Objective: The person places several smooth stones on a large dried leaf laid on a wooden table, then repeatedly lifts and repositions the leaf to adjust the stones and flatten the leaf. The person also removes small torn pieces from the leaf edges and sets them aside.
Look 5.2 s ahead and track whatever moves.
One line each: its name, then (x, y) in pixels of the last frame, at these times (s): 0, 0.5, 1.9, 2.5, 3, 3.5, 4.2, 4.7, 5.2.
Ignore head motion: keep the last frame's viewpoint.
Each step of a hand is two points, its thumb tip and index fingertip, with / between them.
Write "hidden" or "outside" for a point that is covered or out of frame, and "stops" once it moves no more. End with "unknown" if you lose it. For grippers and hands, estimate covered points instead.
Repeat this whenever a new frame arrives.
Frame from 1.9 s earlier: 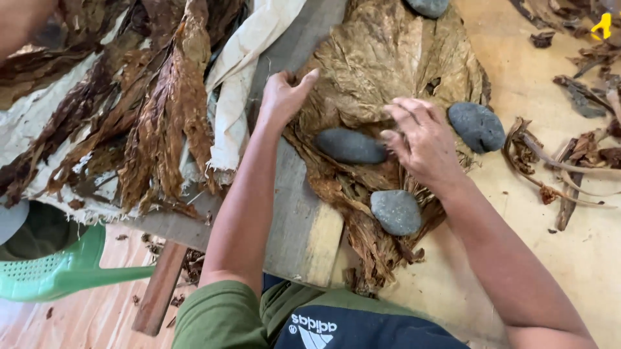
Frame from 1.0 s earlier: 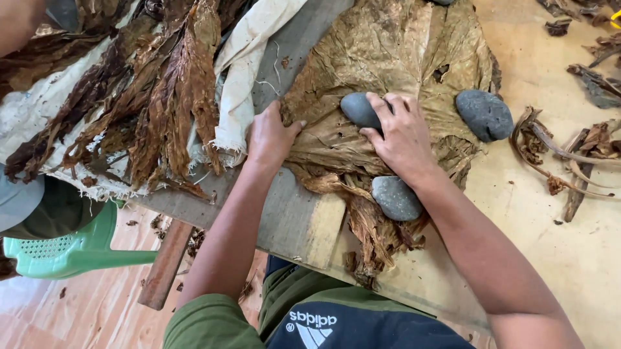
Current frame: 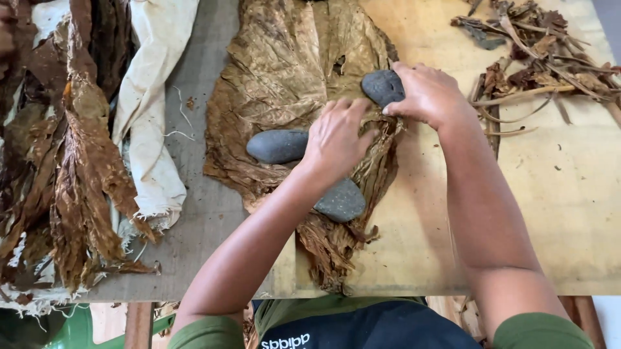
long oval gray stone: (279, 145) (279, 145) (279, 145) (279, 145) (279, 145) (279, 145) (279, 145) (279, 145) (218, 161)
cracked dark gray stone: (384, 88) (380, 84) (318, 66) (314, 72) (316, 75) (357, 74) (387, 91) (382, 95) (382, 95)
broad tan dried leaf: (306, 107) (306, 107) (318, 114) (317, 114) (319, 115) (313, 115) (308, 107) (308, 107) (299, 104)
left hand: (376, 129)/(367, 109) (382, 61)/(387, 81) (305, 67)/(331, 80) (303, 74)/(326, 84) (308, 77)/(327, 87) (369, 81)/(350, 69) (414, 122)/(373, 84) (237, 106)/(226, 88) (221, 128)/(215, 121)
right hand: (384, 115)/(392, 80) (377, 91)/(371, 70) (396, 69)/(395, 67) (398, 62)/(399, 69) (406, 56)/(407, 56) (407, 71)/(409, 72) (405, 72)/(410, 72) (313, 53)/(308, 57) (256, 175)/(261, 135)

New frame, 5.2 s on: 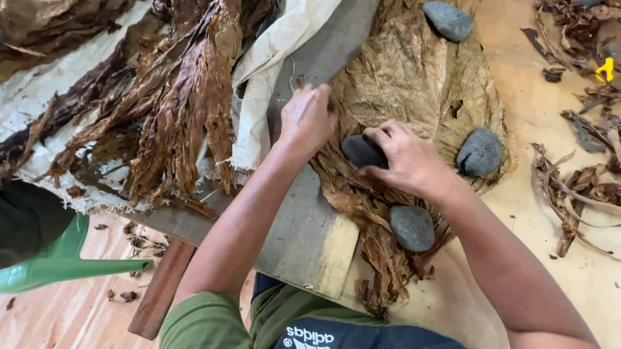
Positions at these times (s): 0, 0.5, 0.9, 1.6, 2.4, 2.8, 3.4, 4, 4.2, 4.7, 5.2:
long oval gray stone: (365, 151) (404, 133) (395, 122) (374, 162) stops
speckled light gray stone: (411, 228) (411, 228) (411, 228) (411, 228) (411, 228) (411, 228) (411, 228) (413, 229) (455, 209) (477, 191) (414, 223)
broad tan dried leaf: (412, 126) (416, 137) (416, 136) (416, 128) (423, 134) (411, 149) (421, 159) (446, 165) (446, 165) (429, 153) (425, 146)
left hand: (332, 117)/(328, 108) (339, 176)/(344, 160) (343, 181)/(331, 179) (396, 39)/(371, 18) (358, 53)/(350, 41) (375, 132)/(374, 134) (372, 242)/(374, 231) (435, 186)/(446, 179) (436, 219)/(442, 215) (422, 267)/(431, 261) (414, 284)/(429, 270)
right hand: (357, 174)/(368, 139) (405, 139)/(406, 110) (385, 141)/(399, 106) (447, 64)/(455, 48) (369, 91)/(383, 64) (420, 112)/(420, 126) (443, 194)/(440, 187) (414, 258)/(413, 204) (472, 233)/(448, 188) (496, 212)/(474, 171) (411, 249)/(411, 197)

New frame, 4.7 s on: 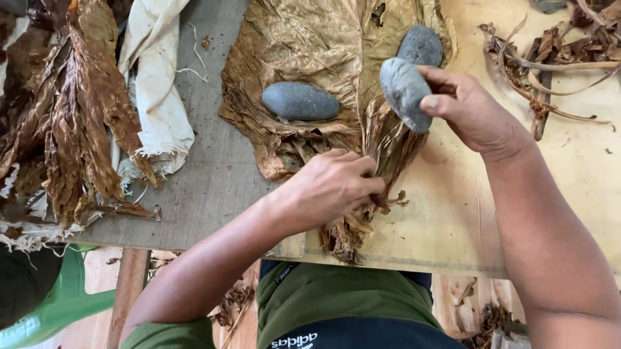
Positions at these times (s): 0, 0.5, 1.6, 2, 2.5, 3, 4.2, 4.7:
speckled light gray stone: (406, 94) (358, 154) stops
folded reddish-brown dried leaf: (102, 73) (102, 73) (102, 73) (102, 73) (102, 73) (77, 18) outside outside
left hand: (369, 197)/(378, 188) (363, 218)/(376, 198) (179, 32)/(156, 11) (153, 55)/(117, 31) (139, 59)/(107, 38) (128, 67)/(90, 44) (175, 54)/(175, 30) (162, 67)/(104, 20)
right hand: (419, 106)/(398, 72) (360, 183)/(344, 127) (466, 65)/(453, 61) (470, 66)/(458, 58) (462, 64)/(452, 57) (456, 66)/(446, 60) (462, 68)/(451, 64) (441, 66)/(430, 61)

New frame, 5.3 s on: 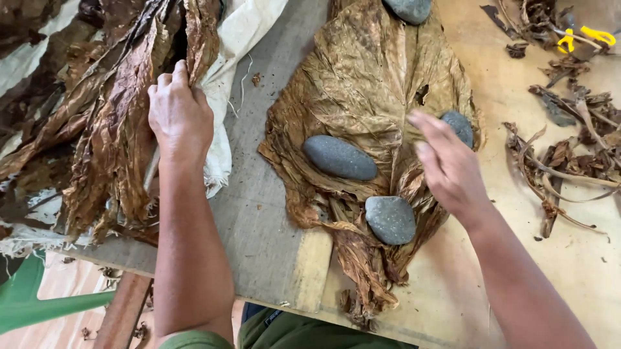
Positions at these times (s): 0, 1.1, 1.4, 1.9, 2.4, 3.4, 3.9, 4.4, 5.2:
folded reddish-brown dried leaf: (199, 48) (194, 32) (195, 38) (193, 31) (195, 39) (194, 42) (193, 38) (193, 32) hidden
left hand: (194, 88)/(177, 61) (207, 92)/(179, 64) stops
right hand: (419, 141)/(408, 115) (318, 30)/(325, 27) (311, 14)/outside (307, 15)/outside (318, 69)/(317, 38) (313, 87)/(310, 62) (328, 39)/(337, 23) (425, 64)/(428, 68) (322, 126)/(320, 92)

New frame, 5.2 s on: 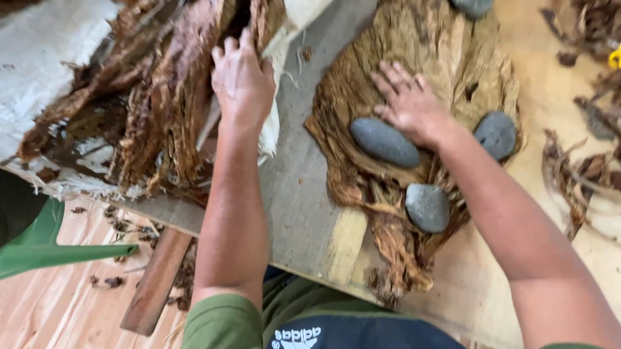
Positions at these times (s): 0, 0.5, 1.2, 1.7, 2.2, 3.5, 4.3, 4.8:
folded reddish-brown dried leaf: hidden hidden (268, 2) (258, 11) (431, 77) (563, 60) outside (582, 17)
left hand: (266, 60)/(241, 28) (266, 58)/(246, 34) (266, 57)/(247, 24) (246, 9)/(252, 3) (419, 92)/(416, 72) (553, 98)/(547, 93) outside outside/(593, 76)
right hand: (374, 106)/(375, 71) (388, 193)/(364, 176) (438, 146)/(434, 126) (453, 141)/(446, 125) (479, 132)/(463, 113) (569, 24)/(560, 8) outside/(577, 46) (604, 69)/(609, 46)

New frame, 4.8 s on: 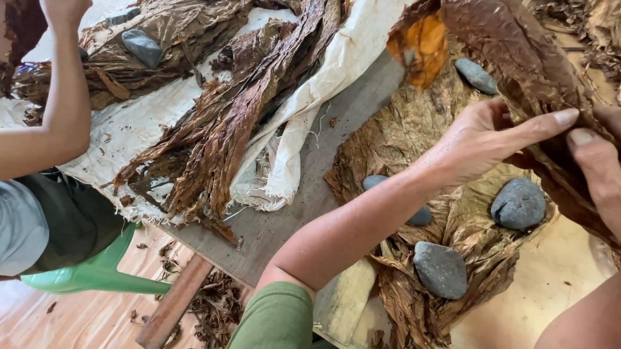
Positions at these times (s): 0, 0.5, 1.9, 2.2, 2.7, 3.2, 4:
folded reddish-brown dried leaf: (534, 87) (547, 97) (597, 123) (464, 132) (492, 108) (518, 115) (476, 121)
left hand: (560, 124)/(554, 134) (540, 139)/(524, 131) (492, 81)/(468, 74) (459, 84)/(444, 77) (456, 89)/(459, 76) (471, 32)/(492, 61) (482, 95)/(479, 76)
right hand: (576, 131)/(582, 111) outside (596, 110)/(614, 109) (439, 197)/(439, 175) (524, 120)/(549, 91) (560, 117)/(551, 108) (575, 78)/(547, 77)

